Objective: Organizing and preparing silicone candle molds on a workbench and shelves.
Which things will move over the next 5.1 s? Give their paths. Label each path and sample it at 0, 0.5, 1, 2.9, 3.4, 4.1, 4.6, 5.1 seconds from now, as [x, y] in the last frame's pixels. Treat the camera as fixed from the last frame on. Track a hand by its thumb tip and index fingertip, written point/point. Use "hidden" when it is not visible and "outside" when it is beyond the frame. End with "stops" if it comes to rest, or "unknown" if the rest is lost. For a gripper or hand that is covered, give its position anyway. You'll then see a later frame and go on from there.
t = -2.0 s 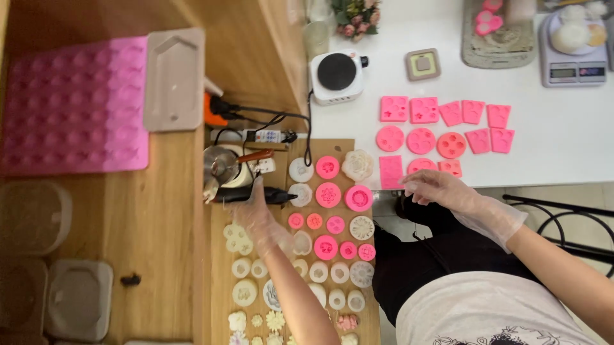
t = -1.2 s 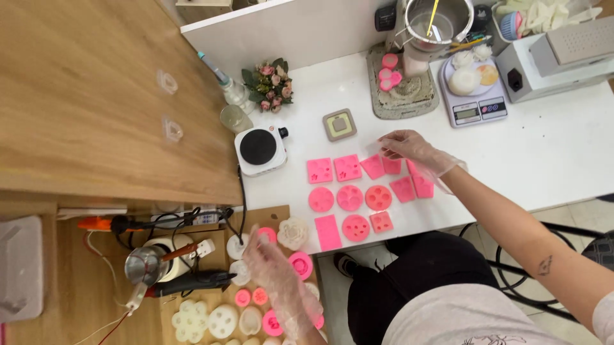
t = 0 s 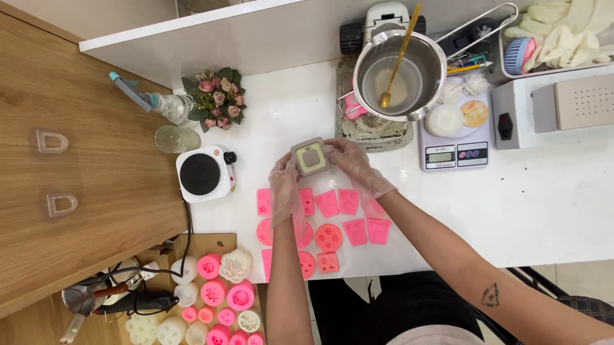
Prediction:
gray square mold with pale wax: [311, 157] [368, 153] [379, 113] [382, 152] stops
left hand: [293, 159]/[295, 152] [348, 149]/[349, 143] [364, 112]/[365, 105] outside unknown
right hand: [326, 149]/[326, 144] [387, 148]/[385, 142] [389, 122]/[391, 109] [313, 264]/[312, 251] outside [260, 330]/[261, 317] [268, 299]/[262, 272] [278, 298]/[274, 297]

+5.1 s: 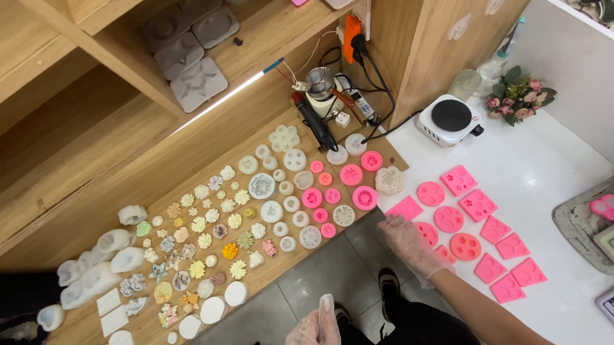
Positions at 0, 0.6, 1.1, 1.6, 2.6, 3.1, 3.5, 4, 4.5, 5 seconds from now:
left hand: [325, 301]/[327, 315] outside outside outside outside [227, 323]/[179, 301] [267, 331]/[229, 287] [337, 298]/[299, 253] [429, 256]/[393, 206] [466, 248]/[434, 201]
right hand: [386, 230]/[384, 226] [329, 269]/[333, 261] [298, 270]/[297, 259] [298, 252]/[300, 242] [341, 222]/[345, 216] [364, 246]/[369, 239] [441, 268]/[446, 261] [546, 228]/[545, 228] [579, 216]/[575, 220] [605, 244]/[600, 244]

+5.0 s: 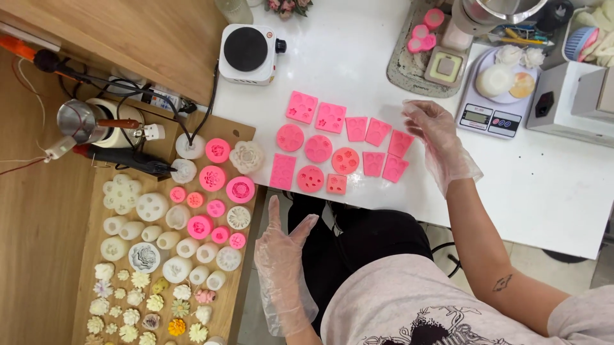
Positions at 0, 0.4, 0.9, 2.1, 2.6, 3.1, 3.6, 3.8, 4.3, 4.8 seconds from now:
pink trapezoid silicone mold: [400, 143] [400, 143] [400, 143] [400, 143] [400, 143] [400, 143] [400, 143] [400, 143] [400, 143] [415, 159]
left hand: [317, 220]/[270, 198] [388, 197]/[376, 206] [426, 226]/[419, 229] [389, 244]/[378, 244] [356, 240]/[353, 241] [335, 251]/[337, 253] [316, 259]/[318, 260] [315, 257]/[317, 257] [331, 230]/[332, 234] [351, 215]/[348, 222]
right hand: [409, 109]/[409, 106] [364, 159]/[365, 144] [360, 163]/[359, 153] [418, 153]/[413, 158] [431, 167]/[427, 170] [362, 179]/[361, 175] [306, 202]/[306, 190] [301, 196]/[301, 187] [408, 154]/[413, 140] [413, 162]/[422, 144]

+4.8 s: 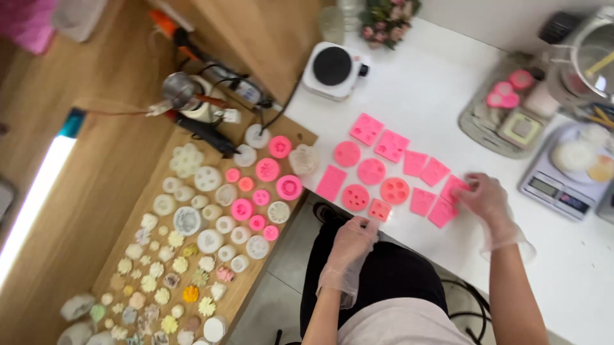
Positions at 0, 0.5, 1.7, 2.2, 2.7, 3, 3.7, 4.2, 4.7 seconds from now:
pink trapezoid silicone mold: [455, 189] [450, 184] [324, 234] [329, 220] [333, 211] [321, 203] [272, 213] [228, 230] [184, 249]
pink trapezoid silicone mold: [442, 212] [442, 212] [442, 212] [428, 200] [410, 193] [343, 194] [298, 206] [259, 221] [219, 247]
left hand: [374, 221]/[367, 227] [351, 227]/[350, 233] [324, 223]/[329, 214] [321, 209]/[328, 206] [321, 200]/[328, 197] [310, 198]/[318, 193] [270, 217]/[271, 202] [245, 238]/[232, 210] [201, 259]/[196, 222]
right hand: [452, 192]/[467, 178] [447, 185]/[460, 179] [327, 229]/[339, 201] [417, 207]/[440, 185] [411, 204]/[415, 202] [348, 205]/[347, 203] [299, 216]/[303, 216] [259, 234]/[266, 230] [193, 237]/[205, 225]

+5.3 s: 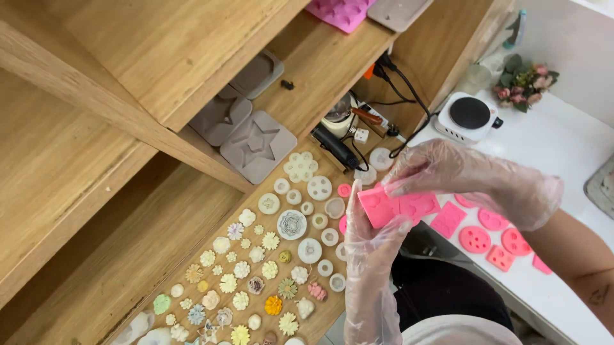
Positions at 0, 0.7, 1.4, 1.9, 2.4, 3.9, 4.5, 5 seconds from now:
pink trapezoid silicone mold: [378, 205] [301, 54] [316, 88] [298, 102] [294, 105] [284, 98] [284, 98] [311, 96]
pink trapezoid silicone mold: [418, 204] [334, 31] [352, 60] [333, 80] [327, 83] [313, 77] [315, 85] [339, 77]
left hand: [404, 224]/[358, 184] [378, 234]/[326, 224] [384, 237]/[339, 227] [378, 237]/[335, 227] [391, 227]/[347, 207] [387, 243]/[357, 218] [325, 123]/[291, 99] [335, 111]/[285, 85]
right hand: [398, 193]/[389, 187] outside/[283, 13] [346, 47]/[328, 51] [307, 83]/[297, 80] [299, 83]/[289, 49] [309, 116]/[323, 68] [335, 94]/[331, 74] [356, 91]/[354, 77]

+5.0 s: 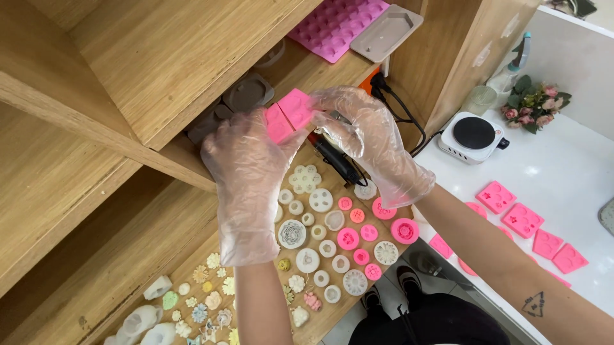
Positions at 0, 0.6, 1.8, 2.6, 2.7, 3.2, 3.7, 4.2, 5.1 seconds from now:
pink trapezoid silicone mold: [276, 123] [280, 125] [288, 134] [276, 145] [276, 144] [268, 137] [242, 141] [243, 127] hidden
pink trapezoid silicone mold: [298, 108] [308, 106] [311, 114] [304, 125] [304, 125] [295, 121] [272, 123] [269, 113] hidden
left hand: [304, 136]/[260, 112] [304, 172]/[261, 116] [287, 188]/[273, 164] [285, 178]/[262, 176] [282, 179]/[261, 175] [293, 175]/[265, 162] [261, 161]/[248, 145] [261, 151]/[260, 135] [532, 289]/[520, 281]
right hand: [317, 120]/[317, 108] [328, 123]/[326, 102] [311, 161]/[288, 112] [320, 150]/[303, 102] [319, 150]/[303, 104] [310, 147]/[288, 99] [298, 135]/[277, 100] [296, 128]/[284, 84] [536, 284]/[548, 271]

